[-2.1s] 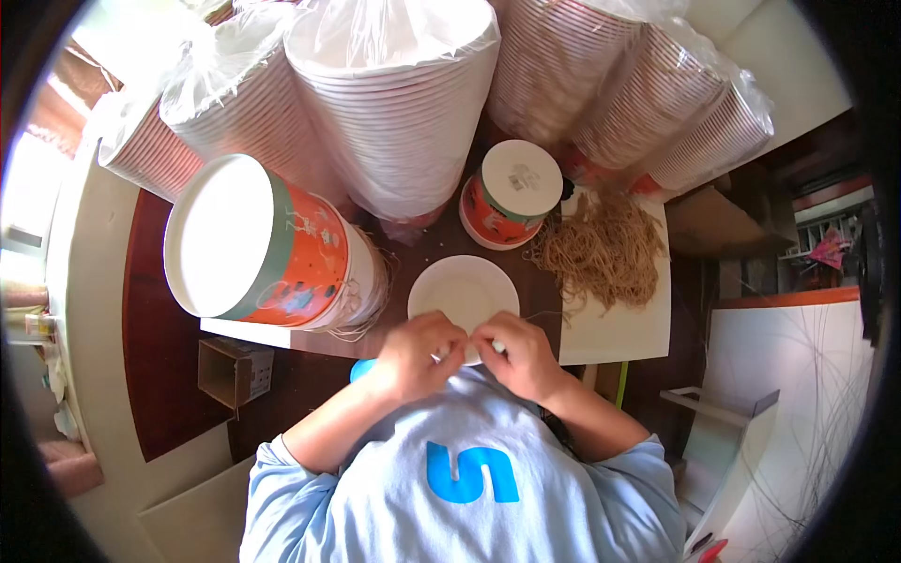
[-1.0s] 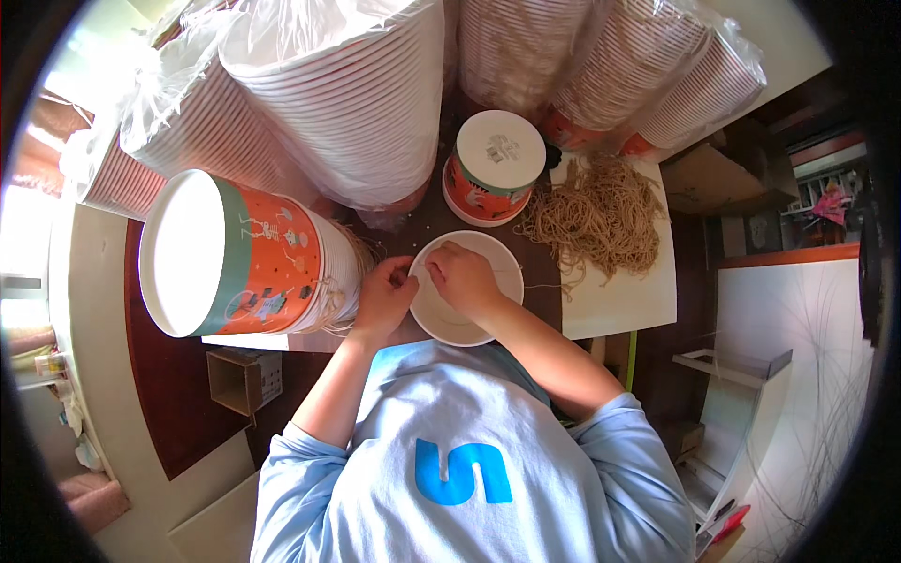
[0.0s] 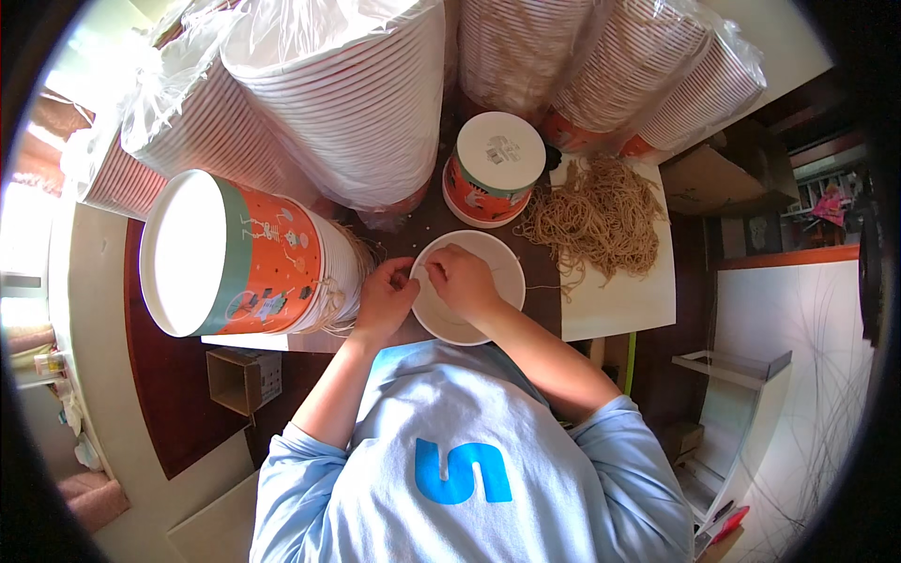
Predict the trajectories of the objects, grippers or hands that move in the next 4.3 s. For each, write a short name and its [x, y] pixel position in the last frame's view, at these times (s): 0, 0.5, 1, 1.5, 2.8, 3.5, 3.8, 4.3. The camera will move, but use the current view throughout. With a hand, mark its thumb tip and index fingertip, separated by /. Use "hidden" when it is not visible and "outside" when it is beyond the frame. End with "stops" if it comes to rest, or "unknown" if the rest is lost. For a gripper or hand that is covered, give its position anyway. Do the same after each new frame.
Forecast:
paper bucket with white inside: [467, 289] [467, 282] [467, 282] [467, 282] [467, 288] [475, 277] [475, 256] [472, 261]
piece of jute twine: [424, 269] [432, 294] [433, 305] [438, 306] [424, 264] [424, 268] [500, 286] [502, 318]
left hand: [416, 282]/[413, 263] [420, 292]/[426, 294] [427, 307]/[429, 309] [428, 316]/[427, 309] [403, 268]/[408, 260] [417, 276]/[424, 271] [419, 275]/[420, 276] [417, 308]/[422, 314]
right hand: [432, 268]/[429, 262] [442, 303]/[440, 294] [445, 312]/[440, 304] [444, 312]/[444, 306] [430, 265]/[429, 263] [428, 266]/[428, 267] [431, 270]/[430, 269] [450, 339]/[445, 335]

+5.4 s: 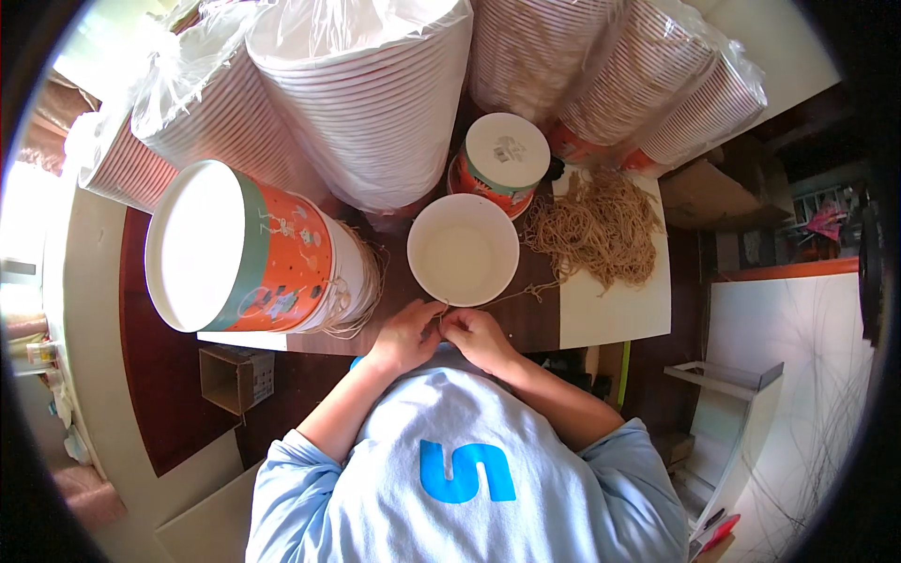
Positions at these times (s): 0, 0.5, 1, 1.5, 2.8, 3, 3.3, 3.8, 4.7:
paper bucket with white inside: [463, 251] [443, 250] [446, 249] [435, 254] stops
piece of jute twine: [472, 305] [444, 309] [440, 307] [432, 316] stops
left hand: [433, 329]/[443, 305] [441, 316]/[440, 313] [426, 315]/[427, 306] [431, 322]/[432, 328] stops
right hand: [444, 327]/[442, 327] [450, 310]/[450, 300] [449, 313]/[449, 305] [446, 316]/[445, 309] [439, 316]/[431, 315] [438, 321]/[432, 317] [438, 324]/[437, 318] [434, 322]/[426, 322] [437, 315]/[431, 311]

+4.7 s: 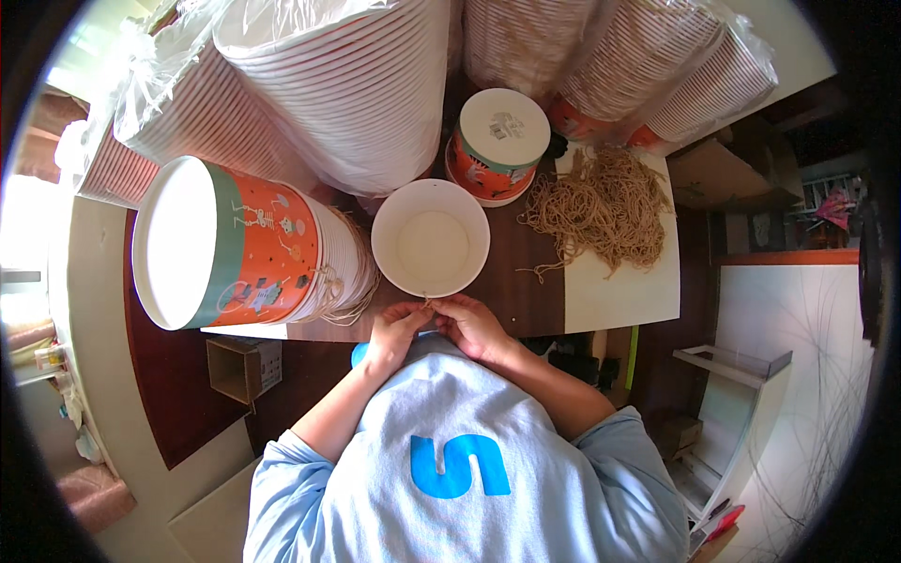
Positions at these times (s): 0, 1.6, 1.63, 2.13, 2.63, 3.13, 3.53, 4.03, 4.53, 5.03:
paper bucket with white inside: [431, 238] [433, 237] [433, 237] [429, 242] [422, 242] [422, 248] [427, 259] [474, 251] stops
piece of jute twine: [427, 303] [427, 302] [429, 303] [428, 306] [423, 312] [420, 325] [423, 326] [437, 312] [426, 303] [433, 308]
left hand: [428, 309]/[432, 310] [425, 315]/[425, 308] [426, 316]/[426, 310] [417, 312]/[420, 312] [420, 325]/[426, 327] [419, 341]/[420, 336] [424, 362]/[432, 362] [357, 351]/[366, 362] [403, 292]/[428, 314] [430, 323]/[437, 334]
right hand: [436, 299]/[430, 296] [435, 301]/[430, 299] [435, 299]/[429, 297] [436, 299]/[435, 297] [441, 301]/[442, 299] [435, 330]/[423, 318] [456, 320]/[449, 314] [526, 287]/[510, 263] [463, 281]/[463, 282] [450, 321]/[435, 267]

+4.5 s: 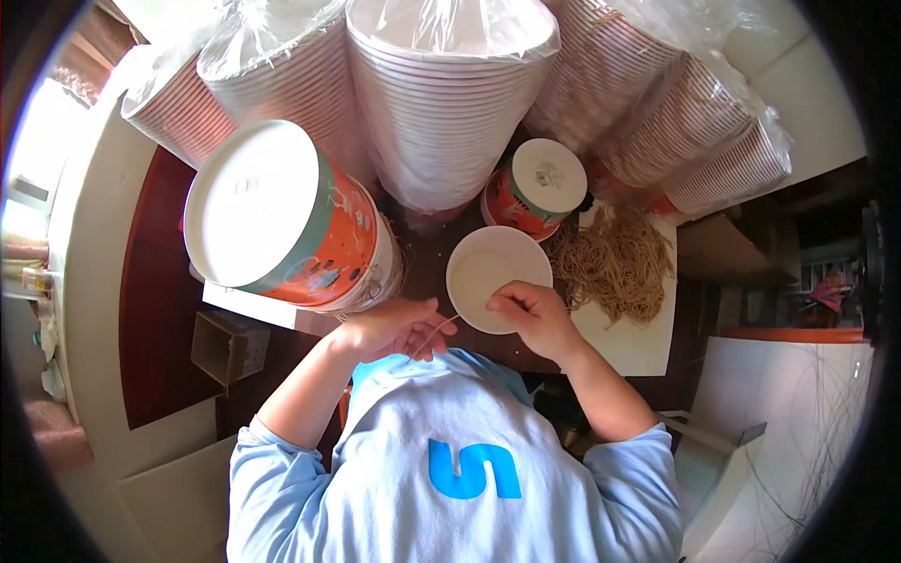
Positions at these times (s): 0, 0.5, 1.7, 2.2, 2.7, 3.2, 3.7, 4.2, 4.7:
piece of jute twine: [453, 320] [458, 325] [468, 318] [460, 322] [462, 321] [463, 306] [484, 262] [460, 257] [456, 256]
left hand: [434, 305]/[452, 329] [455, 338]/[457, 350] [450, 319]/[456, 325] [452, 313]/[459, 332] [455, 330]/[456, 328] [455, 313]/[457, 308] [436, 258]/[439, 247] stops
right hand: [492, 305]/[490, 306] [477, 338]/[475, 287] [460, 331]/[453, 305] [470, 326]/[470, 320] [472, 326]/[472, 322] [473, 315]/[471, 305] [468, 259]/[471, 257] stops

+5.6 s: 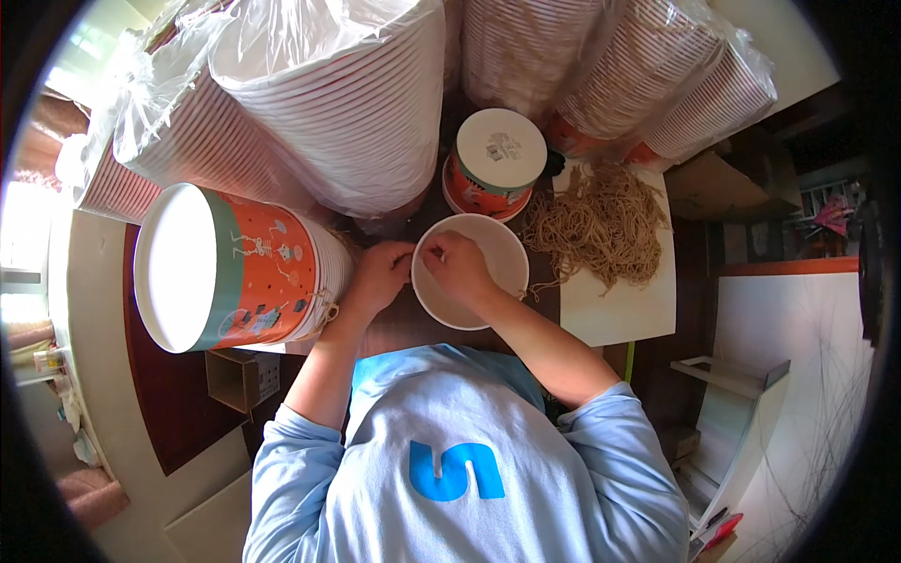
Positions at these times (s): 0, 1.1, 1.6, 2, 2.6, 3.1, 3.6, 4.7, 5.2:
paper bucket with white inside: [470, 272] [473, 265] [462, 275] [462, 273] [462, 273] [462, 274] [444, 262] [414, 263] [417, 263]
piece of jute twine: [421, 255] [499, 263] [445, 291] [476, 266] [463, 268] [460, 271] [448, 272] [417, 268] [418, 268]
left hand: [411, 258]/[418, 249] [423, 302]/[430, 301] [426, 320]/[428, 316] [418, 319]/[420, 318] [418, 318]/[420, 320] [418, 326]/[416, 323] [414, 324]/[410, 319] [413, 330]/[412, 327] [415, 332]/[413, 326]
right hand: [426, 254]/[427, 250] [464, 323]/[467, 314] [452, 291]/[457, 284] [436, 323]/[428, 314] [449, 325]/[448, 315] [439, 326]/[443, 322] [441, 336]/[444, 332] [429, 318]/[418, 315] [427, 321]/[417, 319]

